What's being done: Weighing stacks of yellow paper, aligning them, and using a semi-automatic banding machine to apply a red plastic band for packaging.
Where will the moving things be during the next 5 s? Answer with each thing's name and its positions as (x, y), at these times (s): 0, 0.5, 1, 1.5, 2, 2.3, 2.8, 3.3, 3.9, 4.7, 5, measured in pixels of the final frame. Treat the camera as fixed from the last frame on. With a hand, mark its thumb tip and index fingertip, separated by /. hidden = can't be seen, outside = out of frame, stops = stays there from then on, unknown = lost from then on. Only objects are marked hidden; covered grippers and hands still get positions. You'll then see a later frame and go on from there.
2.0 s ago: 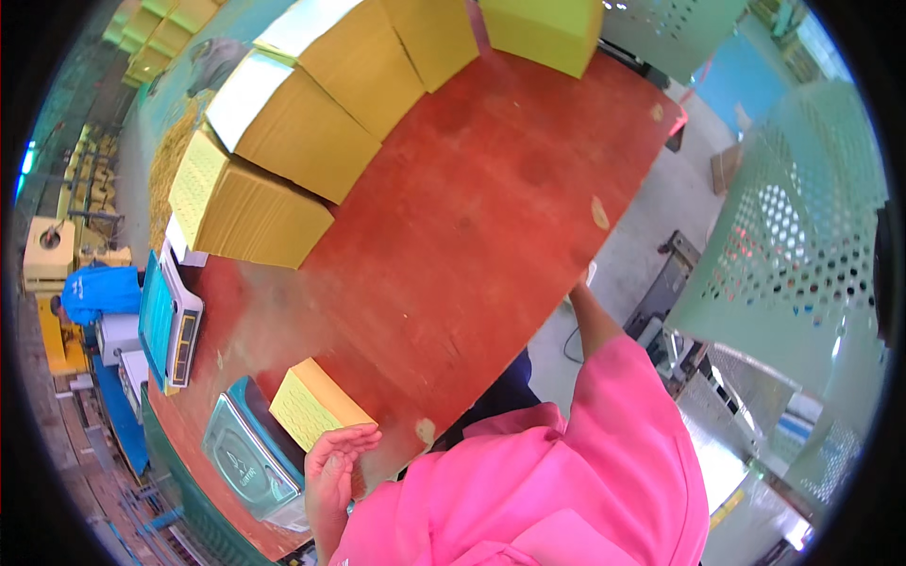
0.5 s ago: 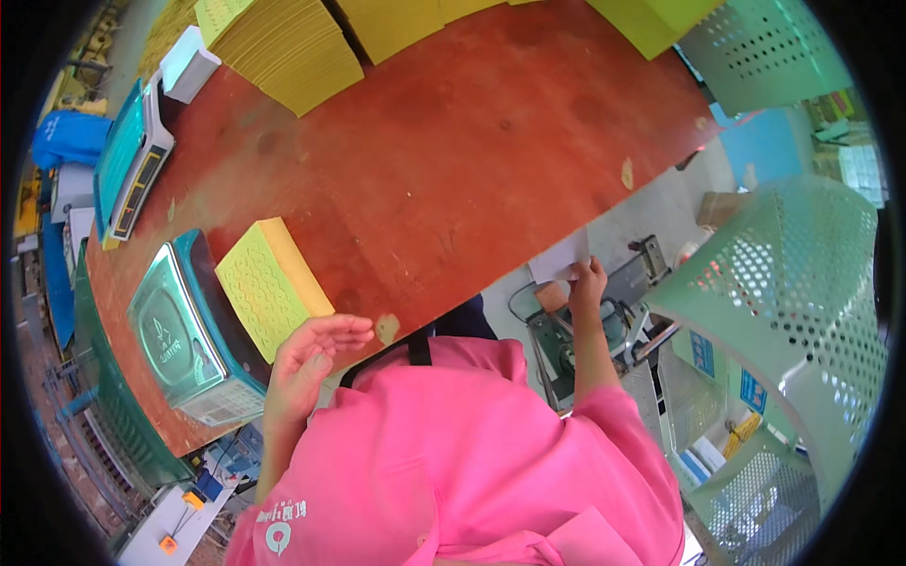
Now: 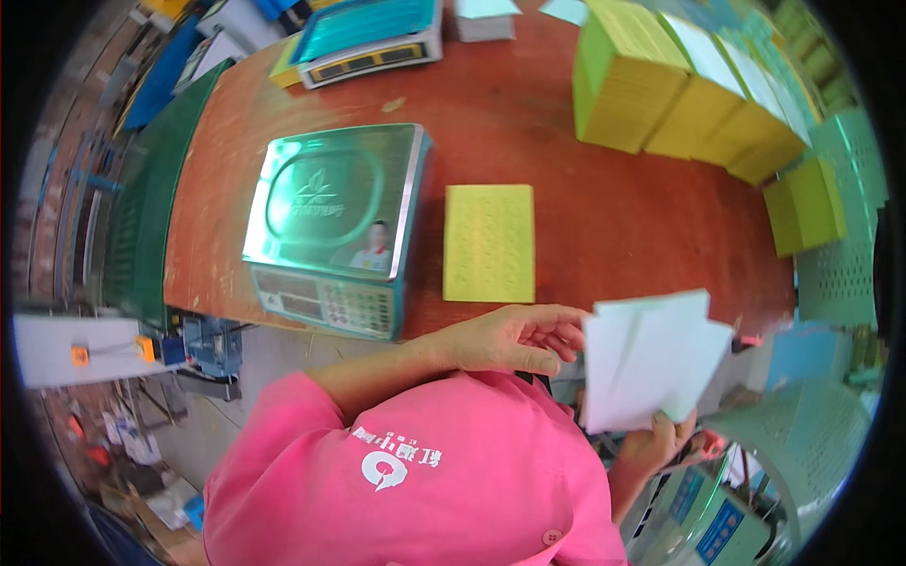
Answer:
bunch of white paper sheets: (651, 361) (337, 204) (319, 199) (370, 215) stops
white paper sheet: hidden (388, 204) (373, 199) (367, 251) (335, 238) (280, 235) (293, 240) (286, 259) (467, 143) (583, 25) (584, 24)
white paper sheet: hidden hidden hidden hidden (388, 192) (399, 188) (385, 204) (380, 169) (628, 211) (618, 244) (616, 246)
left hand: (557, 371)/(588, 325) (314, 214)/(326, 208) (318, 240)/(319, 214) (330, 238)/(329, 239) (300, 242)/(306, 233) (261, 259)/(269, 250) (270, 263)/(270, 249) (262, 282)/(268, 273) (415, 124)/(424, 126) (567, 4)/(567, 7) (570, 4)/(570, 7)
right hand: (656, 418)/(674, 389) (422, 218)/(411, 221) (416, 212)/(411, 209) (421, 199)/(440, 195) (425, 191)/(434, 199) (446, 176)/(455, 182) (421, 197)/(432, 196) (427, 169)/(431, 167) (655, 245)/(652, 243) (648, 267)/(649, 265) (647, 269)/(649, 268)

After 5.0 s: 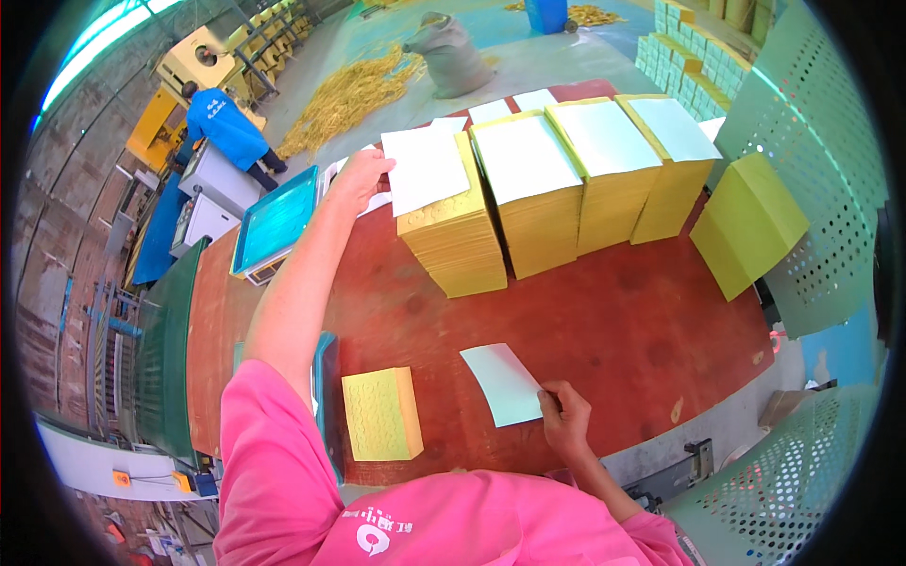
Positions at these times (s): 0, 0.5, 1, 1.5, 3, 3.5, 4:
tall stack of yellow paper: (450, 231) (450, 231) (450, 231) (450, 231) (477, 413) outside outside
white paper sheet: (425, 168) (434, 179) (435, 178) (435, 179) (435, 395) hidden hidden
white paper sheet: (503, 383) (501, 384) (501, 385) (501, 385) (486, 468) outside outside
left hand: (396, 162)/(402, 161) (405, 172)/(394, 181) (412, 172)/(404, 180) (409, 135)/(392, 126) (466, 394)/(467, 363) outside/(589, 563) outside
right hand: (543, 394)/(544, 392) (543, 393)/(545, 391) (543, 395)/(545, 393) (542, 394)/(544, 392) (495, 485)/(490, 478) outside outside

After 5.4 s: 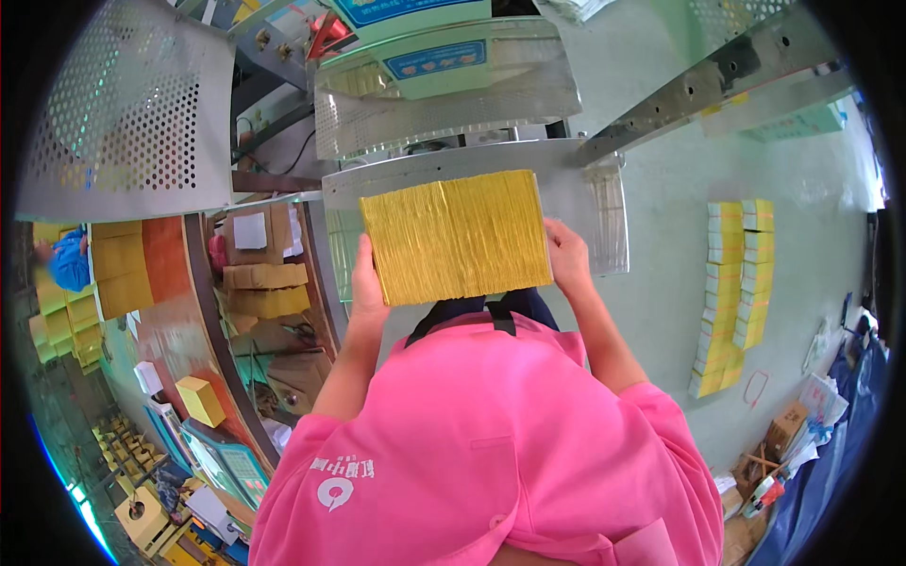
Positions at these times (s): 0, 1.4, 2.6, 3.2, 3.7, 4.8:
tall stack of yellow paper: (456, 238) (458, 236) (525, 158) (530, 149) (532, 157) (483, 202)
white paper sheet: (542, 226) (542, 224) hidden hidden hidden (572, 197)
left hand: (362, 238)/(393, 226) (369, 229)/(397, 224) (448, 195)/(447, 162) (443, 170)/(450, 143) (447, 179)/(449, 145) (394, 179)/(417, 193)
right hand: (546, 240)/(538, 221) (545, 235)/(536, 227) (591, 168)/(591, 159) (482, 183)/(473, 121) (633, 204)/(648, 169) (570, 192)/(561, 194)

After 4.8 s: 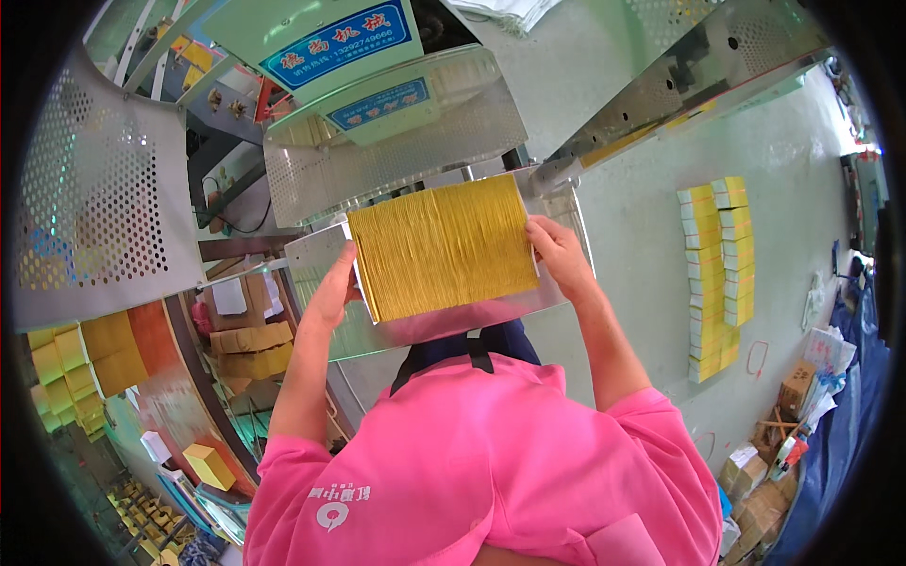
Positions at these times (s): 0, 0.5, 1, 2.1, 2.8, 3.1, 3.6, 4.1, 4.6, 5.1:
tall stack of yellow paper: (443, 248) (447, 247) (447, 245) (452, 246) (445, 247) (455, 191) (448, 176) (455, 177) (461, 174) (460, 172)
white paper sheet: (529, 231) hidden hidden hidden hidden hidden hidden hidden hidden (520, 140)
left hand: (351, 242)/(377, 248) (363, 255)/(370, 247) (351, 243)/(369, 239) (367, 238)/(395, 226) (359, 249)/(389, 234) (370, 197)/(395, 177) (376, 181)/(388, 164) (389, 186)/(399, 171) (399, 179)/(418, 174) (400, 178)/(417, 170)
right hand: (527, 227)/(519, 227) (544, 223)/(535, 223) (532, 233)/(528, 236) (530, 224)/(518, 210) (523, 216)/(509, 201) (537, 160)/(519, 147) (534, 151)/(518, 142) (530, 157)/(512, 144) (531, 156)/(517, 151) (524, 158)/(521, 150)

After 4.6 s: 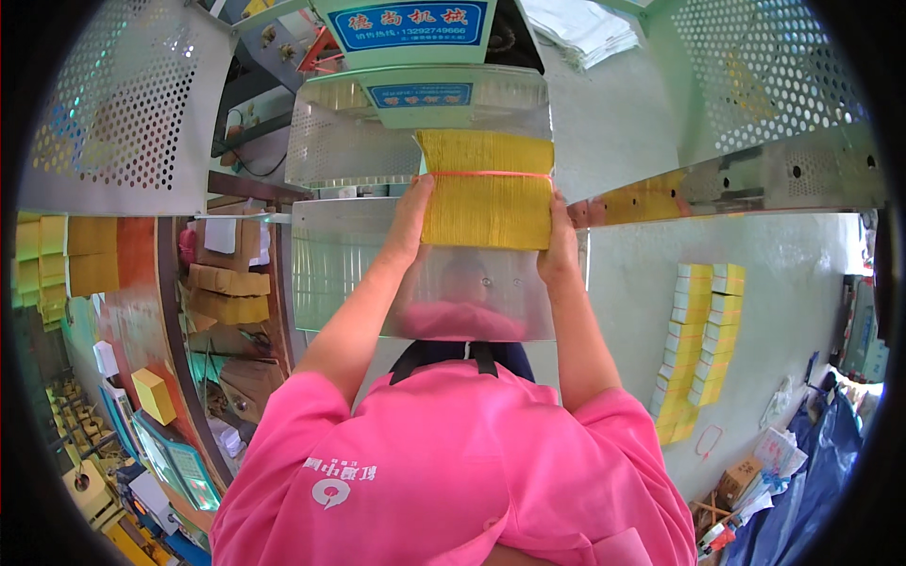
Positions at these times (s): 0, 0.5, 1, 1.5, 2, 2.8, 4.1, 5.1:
tall stack of yellow paper: (487, 190) (486, 187) (427, 241) (415, 250) (408, 255) (409, 258) (421, 265) (424, 271)
white paper sheet: hidden (553, 175) (494, 235) (484, 245) hidden hidden hidden hidden
left hand: (428, 176)/(447, 176) (429, 175)/(446, 172) (362, 247)/(378, 235) (344, 248)/(364, 246) (337, 251)/(347, 251) (343, 255)/(353, 247) (348, 255)/(360, 253) (354, 273)/(353, 276)
right hand: (559, 194)/(546, 184) (551, 193)/(549, 184) (509, 234)/(490, 216) (488, 251)/(488, 233) (484, 238)/(483, 232) (485, 260)/(486, 253) (499, 255)/(492, 252) (503, 254)/(489, 250)

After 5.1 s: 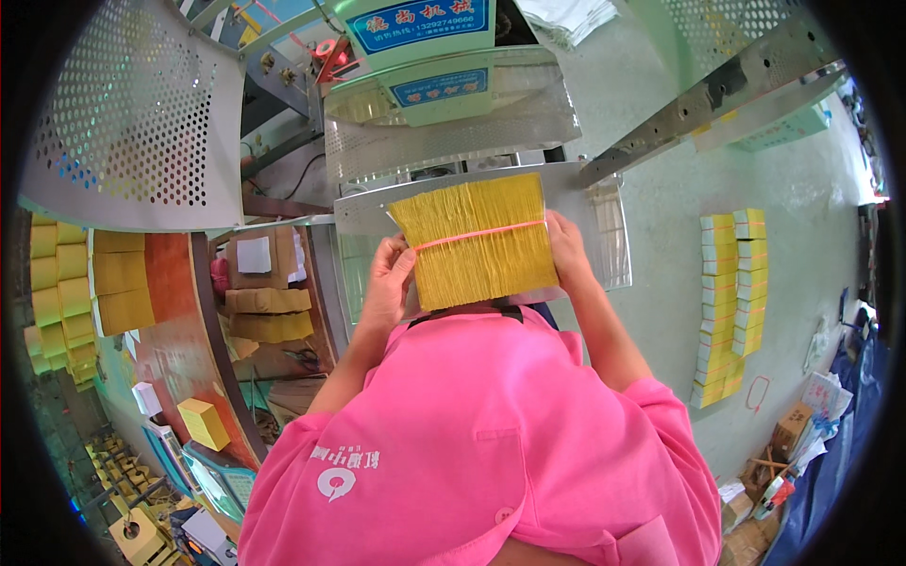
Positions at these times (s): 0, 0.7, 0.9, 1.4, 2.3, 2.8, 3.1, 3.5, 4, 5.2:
tall stack of yellow paper: (476, 241) (466, 264) (474, 263) (436, 261) (684, 385) (727, 372) (742, 377) (732, 391) (725, 378) (728, 367)
white paper sheet: hidden hidden hidden (511, 258) hidden hidden hidden (736, 410) hidden (740, 363)
left hand: (409, 252)/(408, 255) (373, 231)/(395, 211) (407, 232)/(417, 206) (376, 223)/(402, 213) (723, 369)/(714, 360) (773, 335)/(757, 348) (779, 359)/(764, 353) (754, 383)/(741, 376) (735, 370)/(726, 374) (733, 355)/(725, 345)
right hand: (545, 214)/(531, 215) (578, 215)/(578, 188) (537, 237)/(548, 218) (559, 240)/(564, 219) (708, 415)/(696, 409) (741, 401)/(730, 395) (754, 406)/(747, 396) (751, 404)/(741, 401) (746, 372)/(738, 373) (732, 378)/(728, 382)

